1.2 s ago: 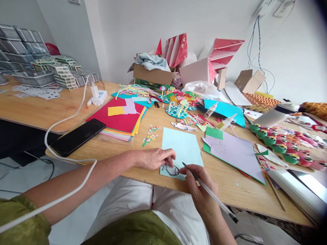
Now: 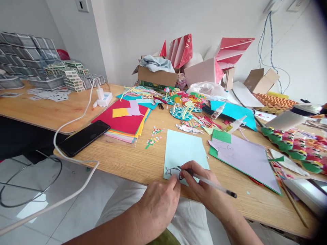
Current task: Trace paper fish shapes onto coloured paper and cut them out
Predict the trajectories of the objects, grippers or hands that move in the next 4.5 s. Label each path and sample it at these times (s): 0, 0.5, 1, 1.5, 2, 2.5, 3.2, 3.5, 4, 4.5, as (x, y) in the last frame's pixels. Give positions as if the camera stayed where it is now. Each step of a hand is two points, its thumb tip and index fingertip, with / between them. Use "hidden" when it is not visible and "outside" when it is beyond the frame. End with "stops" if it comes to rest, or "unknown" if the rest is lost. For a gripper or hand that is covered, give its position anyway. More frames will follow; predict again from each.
clear pen with black tip and cap: (207, 182) (194, 168) (192, 168) stops
left hand: (170, 190)/(178, 183) (168, 190)/(179, 182) (169, 190)/(179, 184) (173, 189)/(175, 189) (175, 189)/(176, 187) (176, 187)/(176, 187) (176, 187)/(178, 183) (175, 187)/(177, 184) (175, 187)/(178, 184) (175, 187)/(179, 182)
right hand: (183, 171)/(181, 172) (177, 171)/(175, 172) (176, 172)/(173, 174) (175, 170)/(172, 172) (173, 169)/(172, 172) (173, 168)/(172, 170) (176, 171)/(174, 172) (173, 170)/(172, 171) stops

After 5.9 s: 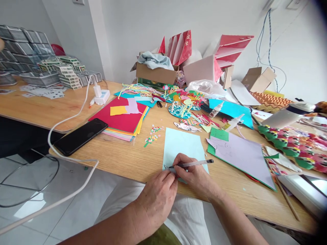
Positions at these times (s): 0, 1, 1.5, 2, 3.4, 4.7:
clear pen with black tip and cap: (191, 164) (190, 164) (192, 165) (193, 165) (198, 166) (201, 167)
right hand: (177, 168)/(176, 170) (175, 167)/(174, 168) (178, 168)/(176, 170) (180, 167)/(179, 169) (183, 167)/(183, 169) (185, 168)/(184, 170)

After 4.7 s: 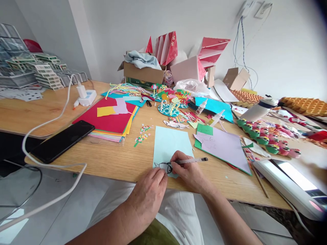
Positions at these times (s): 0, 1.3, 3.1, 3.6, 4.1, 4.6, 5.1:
clear pen with black tip and cap: (188, 161) (209, 181) (199, 184) (205, 186) (211, 188) (218, 190) (210, 179)
paper fish template: (164, 167) (164, 167) (170, 141) (180, 124) stops
left hand: (161, 182)/(167, 176) (162, 182)/(167, 178) (167, 145)/(171, 142) (174, 124)/(176, 122) (172, 134)/(177, 134) (167, 175)/(177, 161) (168, 171)/(175, 164)
right hand: (174, 164)/(173, 166) (188, 166)/(186, 164) (189, 170)/(185, 167) unknown

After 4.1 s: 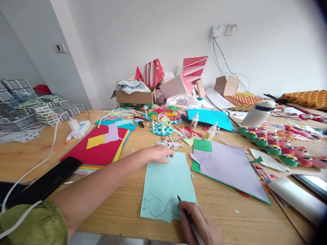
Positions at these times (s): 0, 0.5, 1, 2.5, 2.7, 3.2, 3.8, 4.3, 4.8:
clear pen with black tip and cap: (213, 237) (221, 241) (210, 221) (199, 227) (198, 227) (204, 233) (211, 235) (199, 227) (206, 235)
left hand: (164, 158)/(170, 157) (158, 218)/(169, 196) (159, 212)/(167, 200) (153, 189)/(165, 198) stops

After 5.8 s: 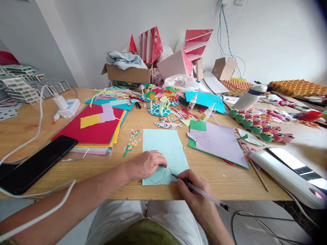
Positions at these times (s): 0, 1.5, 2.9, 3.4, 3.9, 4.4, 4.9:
clear pen with black tip and cap: (199, 191) (205, 194) (196, 198) stops

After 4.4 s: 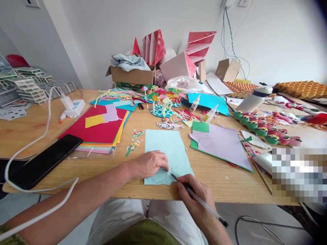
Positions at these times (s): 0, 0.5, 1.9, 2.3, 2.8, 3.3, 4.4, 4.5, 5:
clear pen with black tip and cap: (199, 200) (199, 200) (199, 199) (199, 200) (199, 199) (231, 222) (200, 212) (194, 206) (187, 196)
left hand: (160, 163)/(168, 174) (160, 163)/(168, 174) (160, 163)/(168, 173) (159, 163)/(168, 174) (159, 163)/(168, 174) (154, 162)/(163, 168) (141, 198)/(151, 194) (141, 193)/(150, 193) (151, 180)/(152, 185)
right hand: (180, 183)/(177, 185) (179, 182)/(177, 185) (180, 183)/(177, 185) (180, 183)/(177, 185) (181, 183)/(179, 185) (211, 199)/(208, 195) (178, 192)/(175, 190) (174, 188)/(172, 187) (169, 181)/(169, 184)

